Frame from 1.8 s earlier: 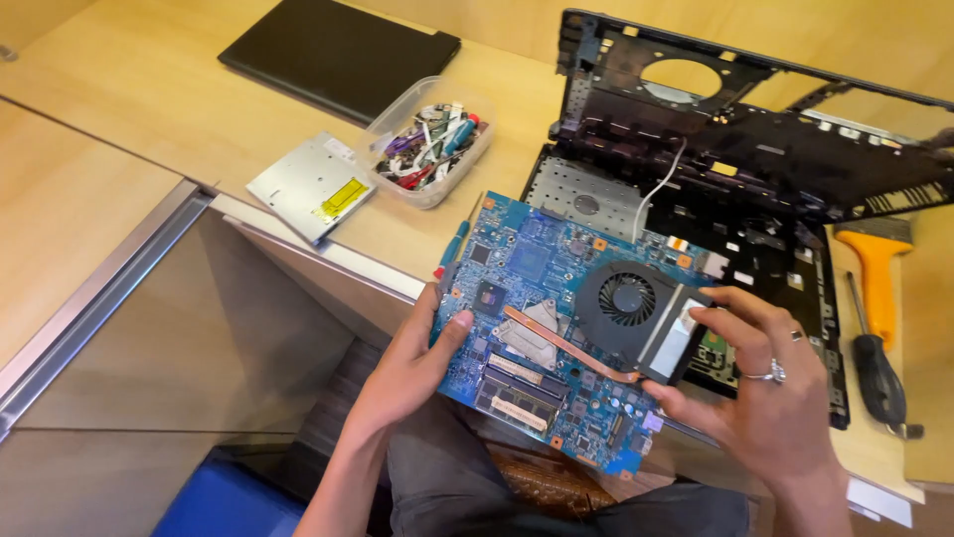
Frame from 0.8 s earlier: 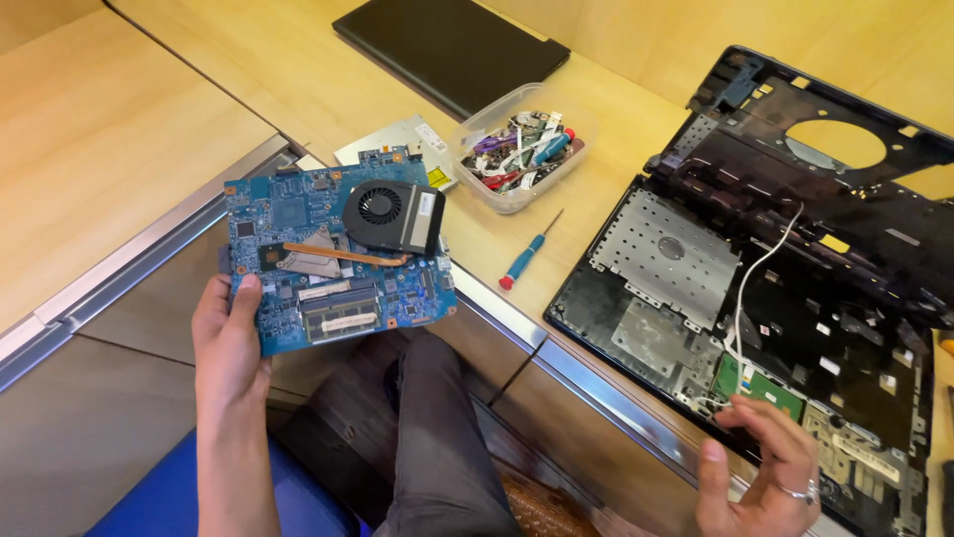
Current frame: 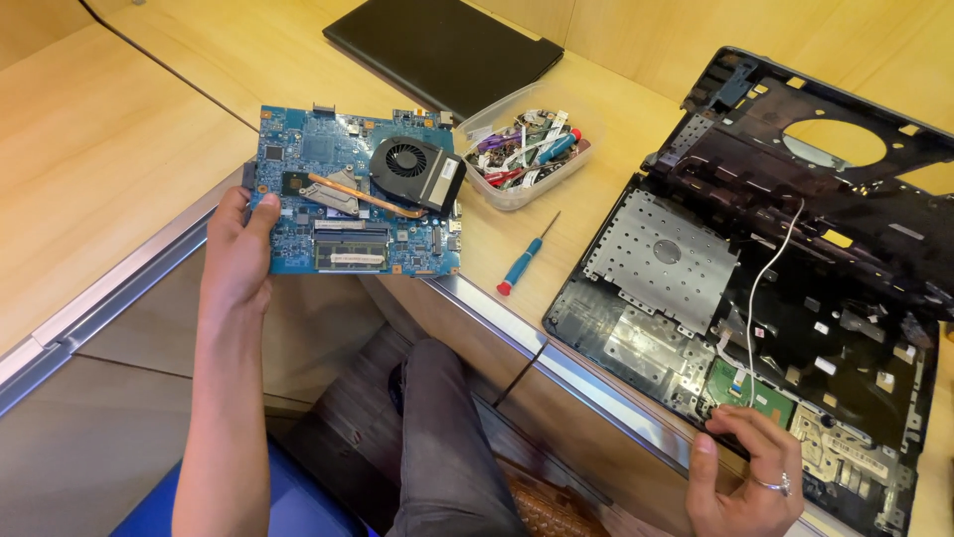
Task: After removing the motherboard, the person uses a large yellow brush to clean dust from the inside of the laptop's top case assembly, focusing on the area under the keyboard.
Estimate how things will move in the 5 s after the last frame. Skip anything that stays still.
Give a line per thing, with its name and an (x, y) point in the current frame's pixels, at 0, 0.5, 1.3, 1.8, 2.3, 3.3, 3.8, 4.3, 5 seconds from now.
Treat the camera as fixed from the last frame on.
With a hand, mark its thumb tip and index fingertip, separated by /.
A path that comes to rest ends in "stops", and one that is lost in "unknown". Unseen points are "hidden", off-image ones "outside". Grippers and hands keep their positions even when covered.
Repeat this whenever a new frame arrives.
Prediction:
blue motherboard with cooling fan: (358, 194) (447, 173) (391, 176) (412, 181) (401, 187) stops
laptop top case with keyboard and touchpad: (745, 340) (745, 340) (745, 340) (745, 340) (745, 340) (801, 345) (844, 282) (842, 319) (906, 277)
black laptop screen with hinged bottom shell: (820, 197) (820, 197) (820, 197) (820, 197) (820, 197) (820, 197) (771, 297) (826, 253) (828, 304)
left hand: (272, 195)/(275, 198) (371, 176)/(370, 169) (359, 211)/(317, 218) (377, 231)/(365, 256) (483, 325)/(449, 346) (589, 329)/(573, 245) (609, 334)/(596, 292) (604, 326)/(596, 289) (595, 317)/(592, 270)
right hand: (705, 430)/(715, 417) (704, 424)/(713, 412) (703, 429)/(707, 416) (705, 429)/(709, 417) (786, 486)/(781, 474) (916, 514)/outside outside outside outside

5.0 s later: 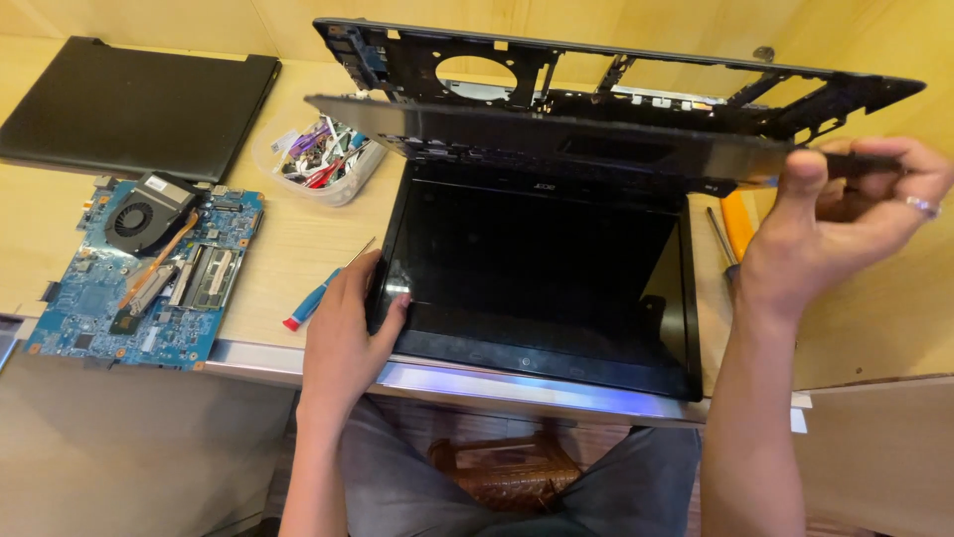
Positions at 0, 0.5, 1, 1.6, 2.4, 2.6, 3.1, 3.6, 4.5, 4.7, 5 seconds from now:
laptop top case with keyboard and touchpad: (574, 146) (561, 138) (543, 74) (533, 58) (563, 87) (573, 146) (524, 289) (477, 322) (409, 269) (437, 236) (466, 196)
black laptop screen with hinged bottom shell: (549, 194) (541, 166) (529, 189) (528, 168) (707, 127) stops
large yellow-handled brush: (736, 216) (736, 216) (736, 216) (736, 216) (736, 216) (736, 216) (736, 216) (736, 216) (743, 199) (742, 205) (792, 164)
left hand: (401, 298)/(380, 255) (415, 292)/(390, 258) (389, 119)/(366, 109) (437, 162)/(372, 122) (395, 168)/(404, 146) (391, 180)/(394, 176) (407, 198)/(418, 168) (208, 229)/(297, 166) (168, 326)/(267, 234) (185, 253)/(257, 195) (237, 166)/(319, 146)
right hand: (803, 153)/(870, 155) (790, 123)/(790, 117) outside/(776, 40) outside (842, 20)/(828, 21) (850, 133)/(830, 132) (725, 454)/(732, 382) (655, 399)/(646, 411) (737, 234)/(766, 220) (733, 243)/(767, 217) (773, 226)/(795, 206)

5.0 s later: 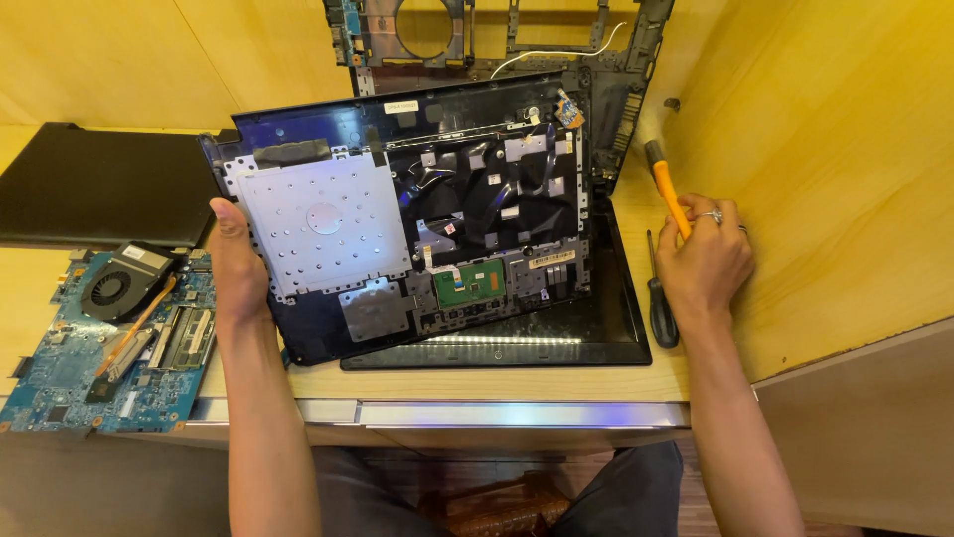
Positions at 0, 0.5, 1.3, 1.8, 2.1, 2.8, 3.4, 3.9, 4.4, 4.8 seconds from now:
laptop top case with keyboard and touchpad: (413, 216) (409, 213) (404, 201) (413, 205) (414, 210) (425, 215) (432, 216) (403, 200) (356, 178) (355, 192)
black laptop screen with hinged bottom shell: (614, 149) (614, 149) (614, 149) (614, 149) (614, 149) (614, 149) (614, 149) (614, 149) (534, 292) (532, 305)
large yellow-handled brush: (660, 169) (494, 226) (627, 253) (460, 271) (646, 216) (514, 188) (444, 210) (733, 56) (601, 18) (600, 28)
left hand: (215, 197)/(283, 180) (212, 210)/(284, 220) (286, 213)/(290, 201) (211, 234)/(294, 186) (211, 234)/(294, 190) (226, 220)/(309, 198) (253, 211)/(309, 223) (190, 231)/(252, 190) (116, 262)/(158, 202) (110, 269)/(141, 207)
right hand: (672, 224)/(684, 205) (590, 261)/(613, 244) (702, 262)/(732, 281) (544, 269)/(556, 261) (728, 232)/(746, 243) (610, 173)/(618, 177) (543, 185)/(549, 184) (784, 123)/(782, 108) outside/(605, 15) unknown

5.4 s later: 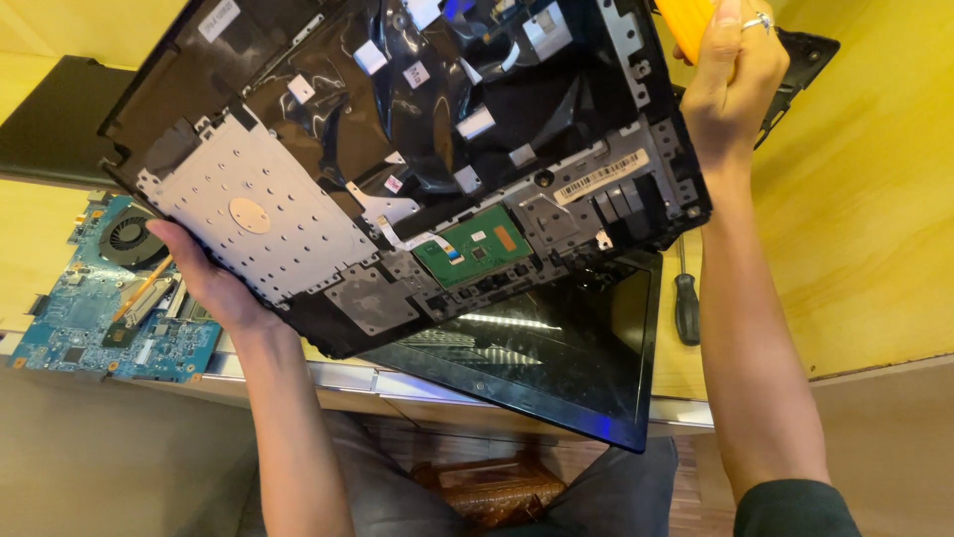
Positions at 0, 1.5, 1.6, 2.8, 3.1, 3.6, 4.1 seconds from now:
laptop top case with keyboard and touchpad: (410, 164) (529, 477) (547, 479) (516, 533) outside (448, 450) (488, 251)
black laptop screen with hinged bottom shell: (566, 321) hidden hidden (511, 309) (495, 294) (495, 294) hidden
large yellow-handled brush: (686, 22) hidden hidden (538, 308) (529, 312) (738, 223) (671, 144)
left hand: (158, 231)/(197, 165) (349, 463)/(352, 493) (383, 450)/(371, 479) outside outside (195, 485)/(252, 437) (324, 194)/(336, 197)

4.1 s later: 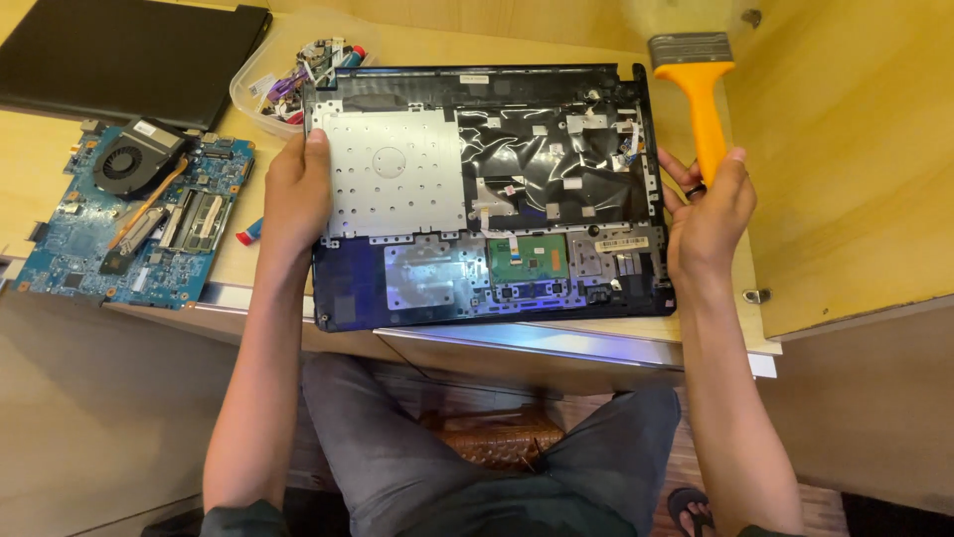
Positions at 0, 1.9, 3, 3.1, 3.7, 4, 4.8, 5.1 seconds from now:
large yellow-handled brush: (695, 75) (690, 130) stops
left hand: (315, 132)/(331, 137) (360, 171)/(331, 142) (351, 163)/(351, 147) (352, 162)/(353, 154) (342, 163)/(335, 146) (340, 163)/(338, 149) (331, 153)/(349, 163) (331, 151)/(346, 175)

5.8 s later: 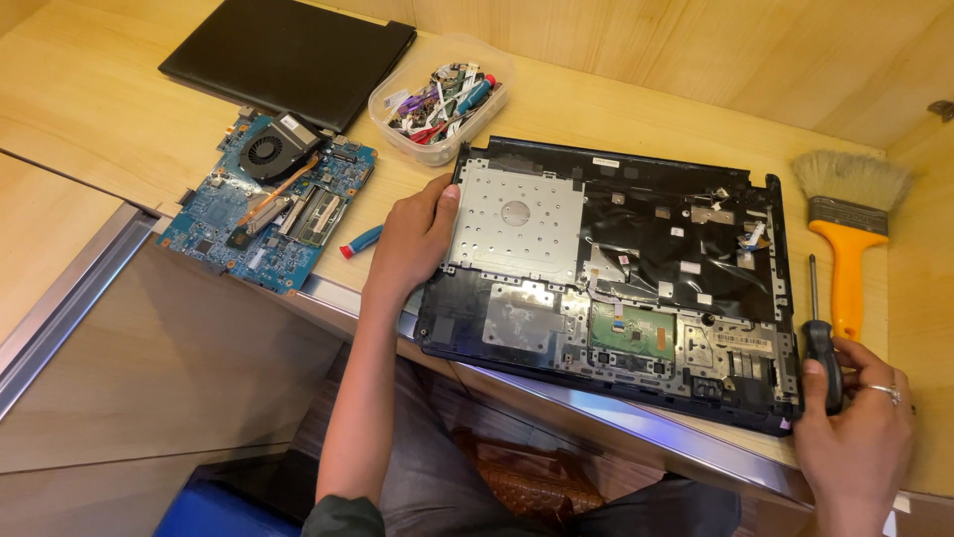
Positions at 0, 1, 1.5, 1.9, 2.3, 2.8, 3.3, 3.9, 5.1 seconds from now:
black-handled screwdriver: (818, 334) (818, 334) (818, 334) (818, 334) (818, 334) (818, 334) (818, 334) (865, 347) (863, 352)
left hand: (454, 187)/(461, 204) (453, 190)/(462, 186) (483, 132)/(486, 110) (532, 132)/(536, 133) (547, 162)/(545, 154) (553, 166)/(544, 172) (549, 161)/(539, 171) (551, 159)/(541, 169) (597, 316)/(627, 300)
right hand: (818, 368)/(842, 345) (816, 369)/(837, 346) (817, 368)/(840, 346) (823, 369)/(844, 345) (818, 368)/(837, 346) (819, 369)/(840, 347) (819, 370)/(841, 348) (903, 385)/(904, 365) (899, 386)/(903, 368)

